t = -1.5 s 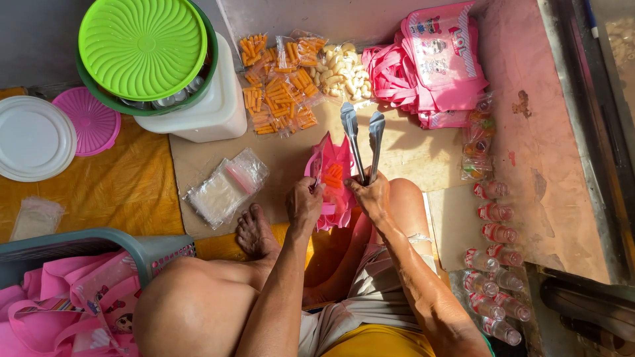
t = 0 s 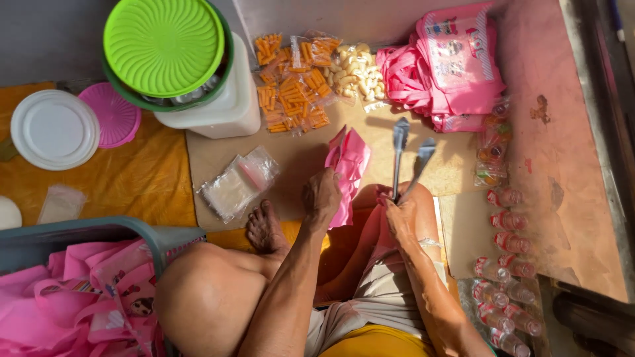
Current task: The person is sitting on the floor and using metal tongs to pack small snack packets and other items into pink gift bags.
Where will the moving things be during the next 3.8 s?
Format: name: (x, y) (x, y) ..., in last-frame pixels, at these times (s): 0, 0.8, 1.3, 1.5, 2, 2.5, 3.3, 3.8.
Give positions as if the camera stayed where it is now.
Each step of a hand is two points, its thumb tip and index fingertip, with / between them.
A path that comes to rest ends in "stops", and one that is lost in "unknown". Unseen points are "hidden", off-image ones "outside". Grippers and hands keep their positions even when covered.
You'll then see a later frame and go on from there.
metal tongs: (408, 166) (420, 164) (466, 166) (485, 142) (463, 101) (466, 100) (484, 148) (447, 159)
pink gift bag: (346, 172) outside hidden hidden hidden hidden hidden hidden
pink gift bag: (459, 58) (459, 58) (459, 58) (459, 58) (459, 58) (457, 60) (381, 105) (380, 164)
left hand: (339, 176)/(336, 183) outside unknown
right hand: (381, 194)/(384, 196) (382, 199)/(396, 198) (465, 186)/(444, 191) (477, 161)/(483, 166) (475, 124)/(480, 111) (471, 118)/(476, 115) (499, 197)/(480, 192) (392, 197)/(416, 186)

